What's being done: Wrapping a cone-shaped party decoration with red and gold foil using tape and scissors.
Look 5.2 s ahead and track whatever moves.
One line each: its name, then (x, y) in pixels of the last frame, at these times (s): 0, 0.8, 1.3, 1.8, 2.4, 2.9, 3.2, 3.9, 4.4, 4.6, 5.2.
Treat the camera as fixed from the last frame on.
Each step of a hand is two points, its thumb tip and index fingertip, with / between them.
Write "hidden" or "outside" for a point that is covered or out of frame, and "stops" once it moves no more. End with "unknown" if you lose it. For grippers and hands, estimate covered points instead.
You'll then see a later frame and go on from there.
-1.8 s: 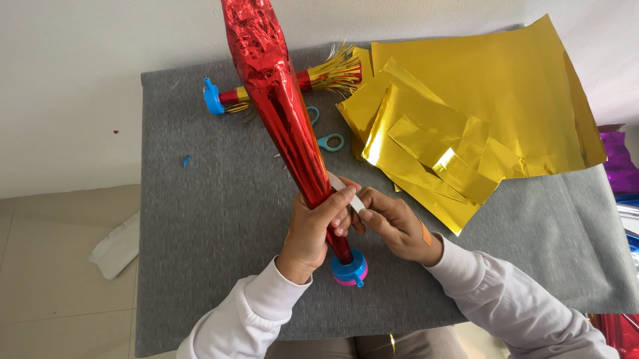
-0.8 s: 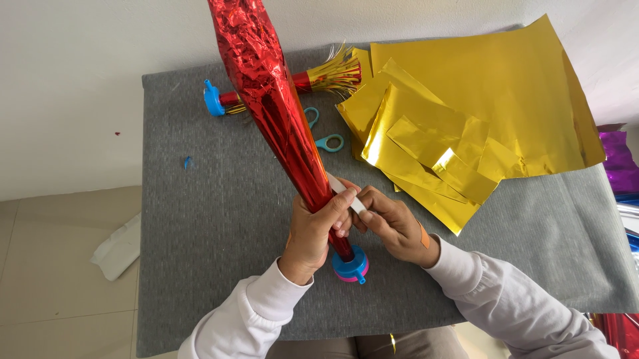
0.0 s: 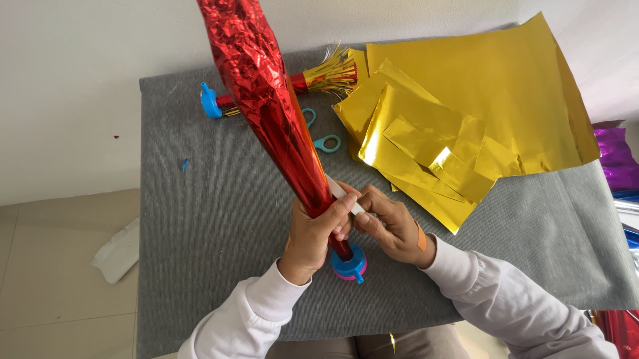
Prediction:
red foil cone horn with blue mouthpiece: (280, 130) (276, 130) (279, 130) (279, 131) (281, 130) (273, 128) (283, 128) (267, 128) (302, 130) (285, 135) (280, 135)
left hand: (352, 197)/(356, 193) (348, 195)/(352, 192) (355, 200)/(358, 196) (344, 193)/(350, 191) (352, 196)/(355, 193) (354, 202)/(358, 197) (361, 208)/(364, 202) (351, 200)/(355, 196) (354, 190)/(353, 194) (339, 188)/(336, 196) (330, 176)/(324, 191)
right hand: (364, 217)/(357, 226) (363, 218)/(354, 225) (364, 217)/(360, 226) (362, 216)/(355, 225) (366, 218)/(355, 226) (368, 221)/(356, 227) (365, 219)/(358, 227) (364, 222)/(351, 225) (364, 221)/(362, 225) (359, 223)/(354, 232) (361, 222)/(343, 219)

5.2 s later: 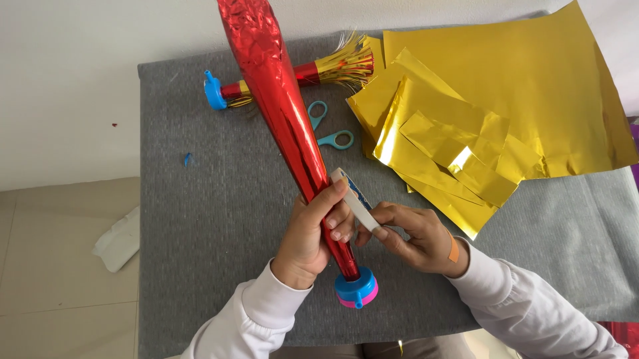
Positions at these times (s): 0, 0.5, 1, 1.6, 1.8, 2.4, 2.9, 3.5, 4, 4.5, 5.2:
red foil cone horn with blue mouthpiece: (292, 135) (289, 133) (286, 135) (289, 135) (291, 136) (289, 136) (292, 136) (294, 135) (289, 136) (285, 135) (305, 128)
left hand: (346, 181)/(338, 197) (355, 195)/(349, 196) (349, 187)/(340, 193) (346, 185)/(337, 194) (345, 181)/(333, 193) (347, 183)/(336, 194) (349, 184)/(338, 194) (352, 186)/(341, 194) (348, 187)/(341, 193) (348, 189)/(343, 193) (381, 215)/(368, 206)
right hand: (378, 232)/(359, 228) (383, 231)/(371, 236) (384, 230)/(366, 232) (384, 230)/(365, 228) (383, 229)/(364, 227) (384, 231)/(366, 227) (383, 228)/(366, 230) (383, 225)/(371, 230) (381, 224)/(367, 231) (384, 226)/(367, 226) (385, 229)/(379, 235)

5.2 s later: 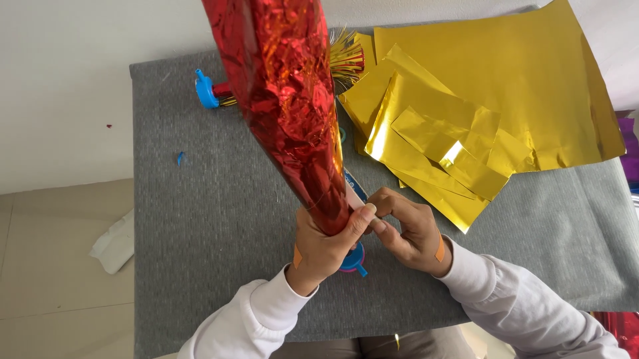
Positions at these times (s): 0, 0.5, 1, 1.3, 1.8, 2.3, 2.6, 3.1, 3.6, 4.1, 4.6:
red foil cone horn with blue mouthpiece: (295, 125) (284, 124) (286, 124) (301, 124) (287, 127) (285, 124) (293, 126) (320, 127) (279, 138) (270, 138) (292, 139)
left hand: (371, 209)/(358, 201) (375, 211)/(362, 202) (377, 211)/(362, 210) (378, 212)/(362, 216) (370, 210)/(361, 218) (368, 212)/(360, 209) (373, 214)/(363, 224) (371, 206)/(360, 220) (336, 185)/(329, 196) (317, 171)/(334, 184) (352, 196)/(350, 195)
right hand: (376, 224)/(370, 229) (379, 227)/(368, 229) (377, 225)/(371, 229) (376, 224)/(372, 230) (370, 225)/(371, 228) (373, 229)/(371, 228) (373, 229)/(374, 229) (376, 219)/(381, 225) (374, 224)/(359, 225) (373, 215)/(364, 216) (378, 222)/(370, 229)

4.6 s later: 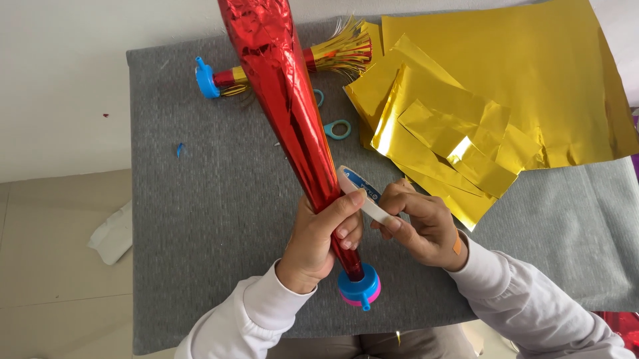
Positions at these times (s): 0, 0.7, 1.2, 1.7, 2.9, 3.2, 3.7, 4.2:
red foil cone horn with blue mouthpiece: (299, 133) (290, 124) (320, 124) (302, 123) (477, 236) (468, 259) (465, 260) (460, 247)
roll of tape with blue core: (363, 194) (365, 195) (375, 208) (367, 198) (389, 167) (389, 162) (393, 171) (383, 173)
left hand: (361, 193)/(357, 192) (378, 213)/(367, 201) (392, 220)/(384, 211) (386, 214)/(365, 198) (365, 192)/(368, 175) (336, 207)/(363, 180) (336, 214)/(360, 190) (336, 195)/(349, 193)
right hand: (387, 220)/(378, 227) (389, 227)/(379, 231) (391, 221)/(383, 232) (391, 219)/(379, 227) (378, 200)/(376, 190) (371, 197)/(370, 192) (376, 198)/(373, 197) (371, 205)/(367, 197)

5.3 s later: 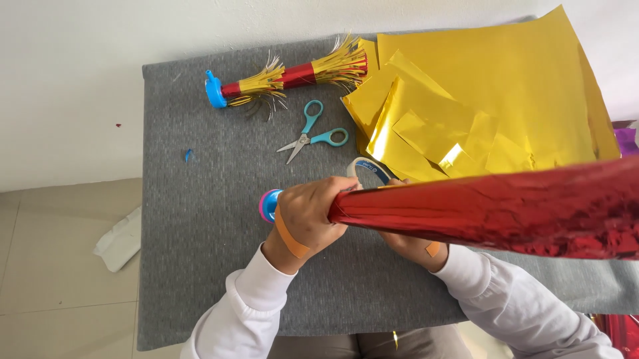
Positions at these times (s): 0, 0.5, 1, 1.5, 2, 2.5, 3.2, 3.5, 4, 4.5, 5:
red foil cone horn with blue mouthpiece: (464, 211) (453, 230) (397, 92) (453, 157) (456, 162) (435, 154) (403, 118) (388, 100) (366, 88) (407, 114) (335, 90)
roll of tape with blue core: (369, 176) (374, 180) (357, 194) (358, 166) (364, 167) (353, 199) (329, 199) (329, 196) (328, 194) (341, 194) (340, 186)
left hand: (358, 191)/(358, 186) (341, 190)/(351, 192) (309, 166)/(298, 168) (358, 191)/(357, 178) (350, 192)/(352, 188) (317, 178)/(319, 176) (311, 185)/(304, 175) (308, 180)/(301, 171) (307, 174)/(296, 161) (324, 187)/(317, 166) (338, 184)/(329, 189)
right hand: (361, 210)/(365, 199) (365, 231)/(362, 201) (364, 216)/(359, 215) (371, 200)/(364, 201) (365, 199)/(360, 198) (361, 209)/(354, 209) (348, 214)/(342, 219) (347, 215)/(340, 222) (345, 213)/(339, 216) (350, 206)/(346, 208) (352, 202)/(350, 206)

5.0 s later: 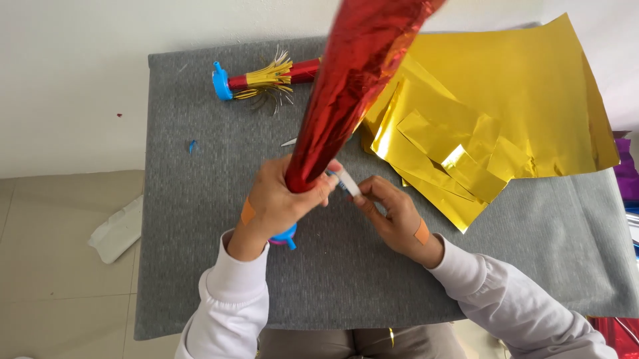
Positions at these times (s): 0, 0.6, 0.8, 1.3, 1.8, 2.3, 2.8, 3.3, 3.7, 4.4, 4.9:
red foil cone horn with blue mouthpiece: (346, 85) (461, 187) (467, 206) (454, 143) (431, 128) (410, 93) (404, 83) (393, 70) (387, 72) (402, 85) (418, 101)
roll of tape with blue core: (346, 181) (354, 160) (356, 159) (348, 156) (355, 178) (340, 176) (335, 177) (329, 180) (325, 186) (331, 196) (338, 200)
teal-handled scissors: (293, 142) (293, 142) (293, 142) (293, 142) (293, 142) (293, 142) (293, 142) (324, 156) (341, 163) (378, 178) (378, 184)
left hand: (345, 178)/(336, 182) (345, 188)/(362, 164) (353, 195)/(372, 172) (348, 185)/(354, 176) (338, 169)/(336, 152) (332, 156)/(324, 140) (325, 158)/(318, 128) (321, 156)/(316, 123) (318, 155)/(313, 122) (329, 163)/(318, 160) (335, 177)/(331, 170)
right hand: (357, 198)/(354, 202) (366, 190)/(361, 192) (369, 191)/(366, 188) (364, 196)/(359, 190) (362, 193)/(359, 194) (352, 200)/(343, 201) (339, 138)/(327, 133) (327, 141)/(312, 142) (330, 147)/(331, 152) (411, 216)/(388, 163) (410, 206)/(384, 164)

